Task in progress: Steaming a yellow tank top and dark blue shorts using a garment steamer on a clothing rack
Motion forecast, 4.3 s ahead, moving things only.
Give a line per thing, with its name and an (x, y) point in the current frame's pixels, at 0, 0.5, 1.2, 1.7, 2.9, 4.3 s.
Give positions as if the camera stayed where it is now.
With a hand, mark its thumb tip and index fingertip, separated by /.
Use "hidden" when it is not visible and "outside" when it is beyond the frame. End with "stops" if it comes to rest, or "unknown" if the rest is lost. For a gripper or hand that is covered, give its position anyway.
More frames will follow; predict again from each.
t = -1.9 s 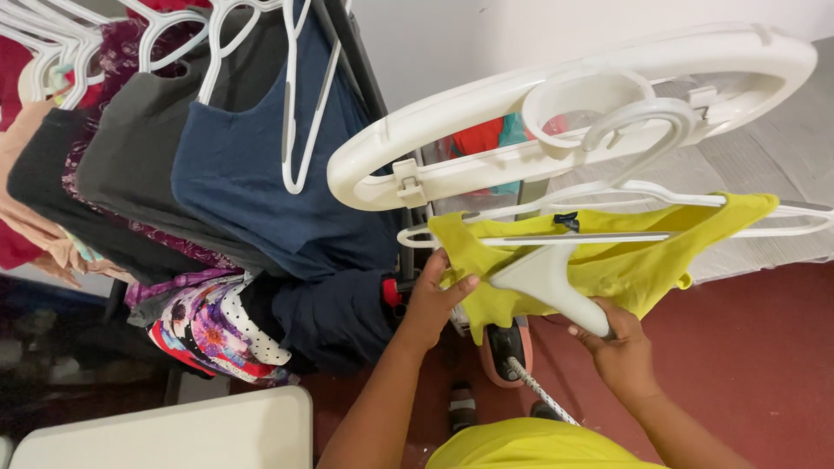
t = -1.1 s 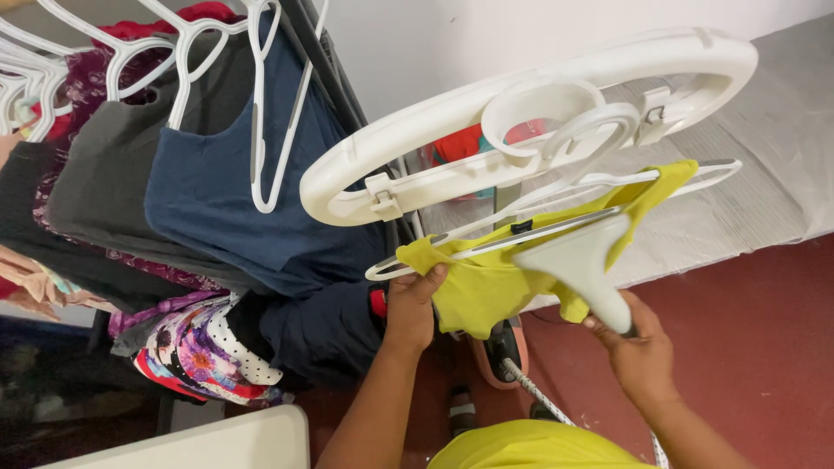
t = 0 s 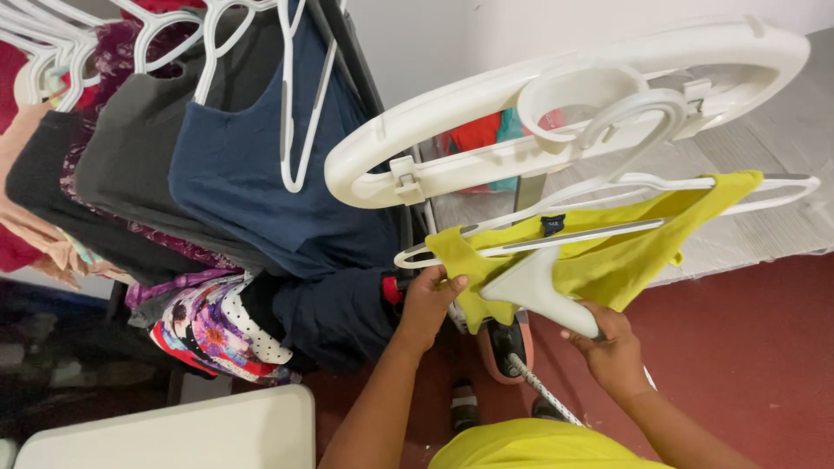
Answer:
yellow tank top on white hanger: (586, 254) (579, 252) (619, 264) (682, 284) (550, 435) (579, 354)
garment steamer head: (534, 287) (552, 295) (610, 286) (680, 312) outside outside
left hand: (462, 284)/(463, 270) (460, 287)/(459, 272) (570, 232)/(567, 186) (608, 212)/(610, 186) (519, 330)/(525, 310) (543, 247)/(551, 230)
right hand: (568, 338)/(579, 305) (588, 351)/(594, 322) (624, 352)/(638, 307) (677, 373)/(688, 320) (663, 168)/(649, 63) (646, 108)/(610, 11)

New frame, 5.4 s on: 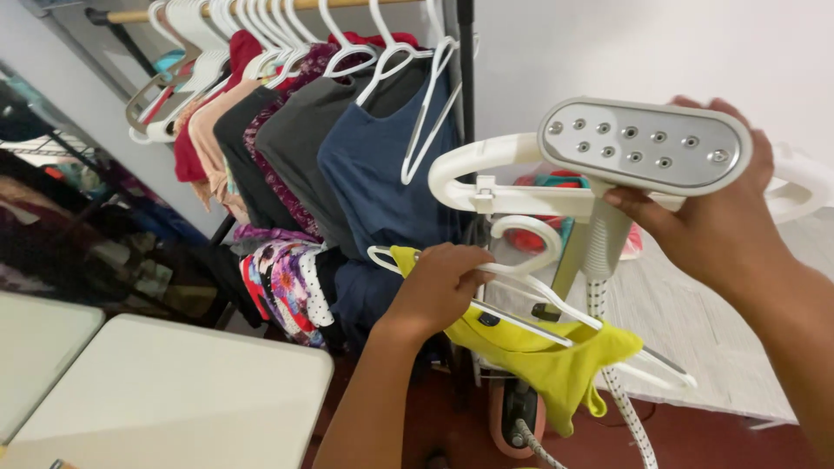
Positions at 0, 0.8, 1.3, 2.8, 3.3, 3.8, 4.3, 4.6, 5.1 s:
yellow tank top on white hanger: (534, 345) (385, 360) (344, 267) (413, 205) (415, 185) stops
garment steamer head: (632, 163) (593, 230) (593, 230) (593, 230) (593, 230) (593, 230) (629, 194) (649, 196) (653, 89)
left hand: (480, 279)/(489, 266) (366, 256)/(369, 239) (335, 170)/(337, 153) (445, 263)/(450, 274) (434, 281)/(432, 287) (445, 296)/(449, 293) (580, 287)/(568, 235) (638, 297)/(618, 263) (659, 246)/(613, 205)
right hand: (620, 199)/(627, 140) (460, 395)/(434, 362) (389, 225)/(377, 225) (385, 83)/(378, 85) (380, 114)/(388, 97) (471, 269)/(455, 275) (741, 238)/(783, 178) (717, 210)/(722, 152) (748, 228)/(750, 128)

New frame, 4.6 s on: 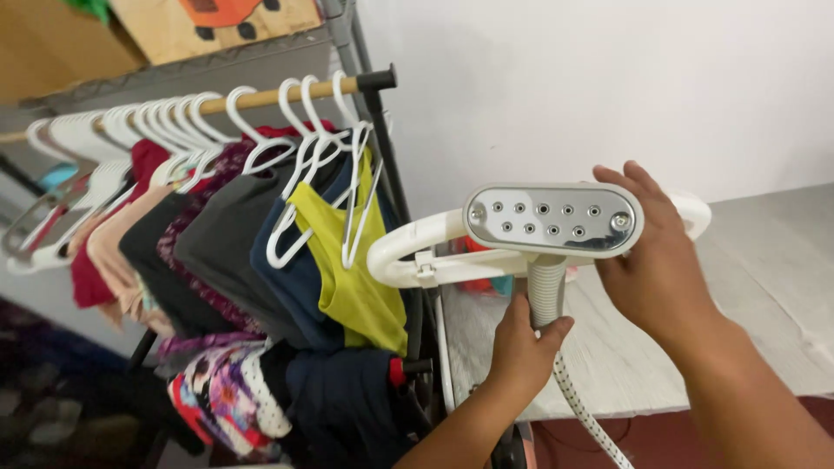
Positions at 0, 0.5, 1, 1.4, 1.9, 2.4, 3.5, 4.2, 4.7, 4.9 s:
garment steamer head: (551, 234) (530, 148) (527, 179) (527, 193) (537, 159) (576, 120) (439, 353) (409, 335) (389, 321) (377, 320)
left hand: (566, 325)/(544, 296) (568, 279)/(524, 247) (557, 288)/(544, 253) (553, 280)/(532, 244) (559, 285)/(516, 252) (576, 257)/(532, 207) (506, 397)/(490, 348) (451, 377)/(457, 373) (377, 391)/(384, 384) (352, 382)/(359, 374)
right hand: (603, 241)/(593, 194) (630, 252)/(607, 174) (560, 230)/(547, 211) (566, 261)/(546, 209) (528, 238)/(542, 205) (548, 211)/(553, 181) (469, 391)/(458, 321) (465, 390)/(457, 351) (434, 342)/(434, 332) (421, 336)/(420, 331)

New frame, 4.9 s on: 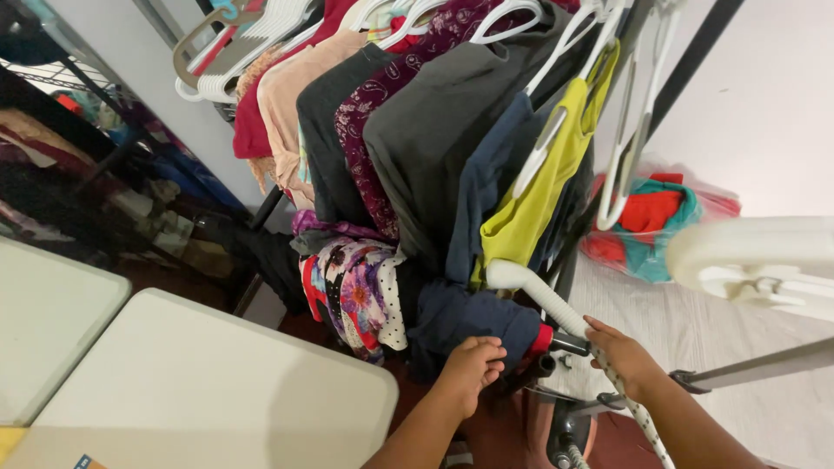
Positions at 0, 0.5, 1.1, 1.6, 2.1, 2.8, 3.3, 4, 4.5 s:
garment steamer head: (532, 287) (498, 262) (497, 269) (487, 261) (482, 268) stops
dark blue shorts: (469, 323) (469, 323) (469, 323) (494, 314) (491, 312) (576, 355) (601, 426) outside outside
left hand: (493, 351)/(498, 342) (462, 290)/(466, 287) (420, 269)/(430, 262) (476, 280)/(473, 272) (485, 268)/(480, 272) (502, 336)/(522, 261) (667, 353)/(660, 345) outside (756, 422)/(738, 382)
right hand: (590, 332)/(581, 319) (544, 283)/(554, 282) (532, 284)/(533, 270) (530, 280)/(528, 266) (509, 294)/(494, 265) (587, 306)/(583, 300) (682, 415)/(658, 375) outside outside

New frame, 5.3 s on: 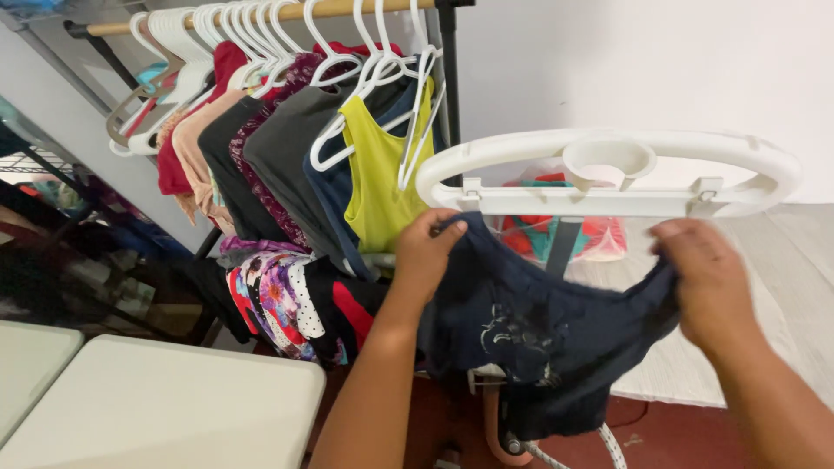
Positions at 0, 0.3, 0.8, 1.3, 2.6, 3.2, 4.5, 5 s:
dark blue shorts: (547, 332) (502, 312) (478, 285) (456, 275) (476, 282) (474, 273) (597, 313) (573, 292)
left hand: (459, 228)/(458, 216) (465, 231)/(458, 226) (465, 234)/(459, 223) (440, 222)/(432, 218) (450, 215)/(450, 208) (455, 220)/(424, 202) (706, 238)/(686, 203) (668, 236)/(668, 220)
right hand: (670, 236)/(654, 231) (499, 224)/(506, 191) (459, 197)/(464, 185) (464, 190)/(472, 186) (454, 187)/(458, 187) (466, 200)/(483, 186) (703, 261)/(703, 248) (703, 253)/(699, 244)

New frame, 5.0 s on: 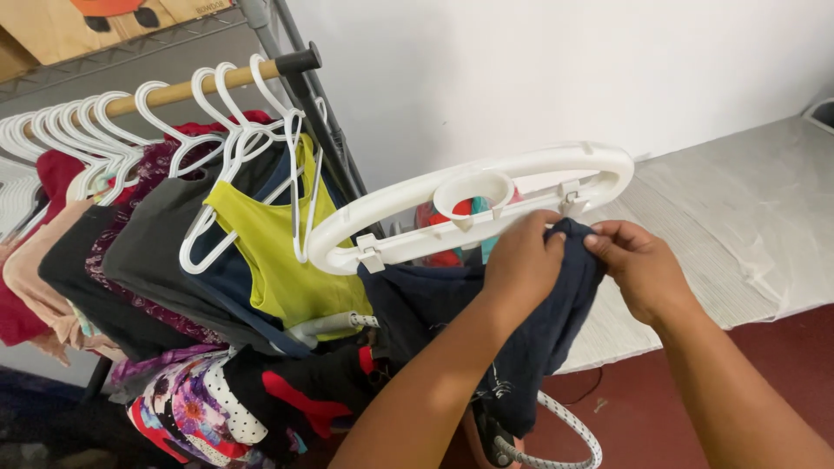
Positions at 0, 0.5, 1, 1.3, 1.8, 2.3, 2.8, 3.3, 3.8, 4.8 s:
dark blue shorts: (495, 313) (486, 313) (471, 312) (471, 308) (469, 309) (470, 308) (468, 309) (469, 308) (474, 308) (494, 311)
left hand: (558, 238)/(554, 220) (567, 238)/(557, 229) (564, 230)/(560, 226) (557, 225)/(553, 219) (557, 215)/(550, 221) (559, 217)/(551, 220) (564, 224)/(553, 222) (561, 223)/(560, 215) (552, 244)/(547, 220) (355, 366)/(354, 353)
right hand: (593, 242)/(587, 233) (591, 223)/(599, 195) (574, 198)/(567, 181) (575, 200)/(569, 185) (570, 190)/(571, 184) (569, 189)/(568, 185) (566, 190)/(566, 186) (566, 191)/(567, 185) (582, 198)/(576, 175) (500, 405)/(491, 406)

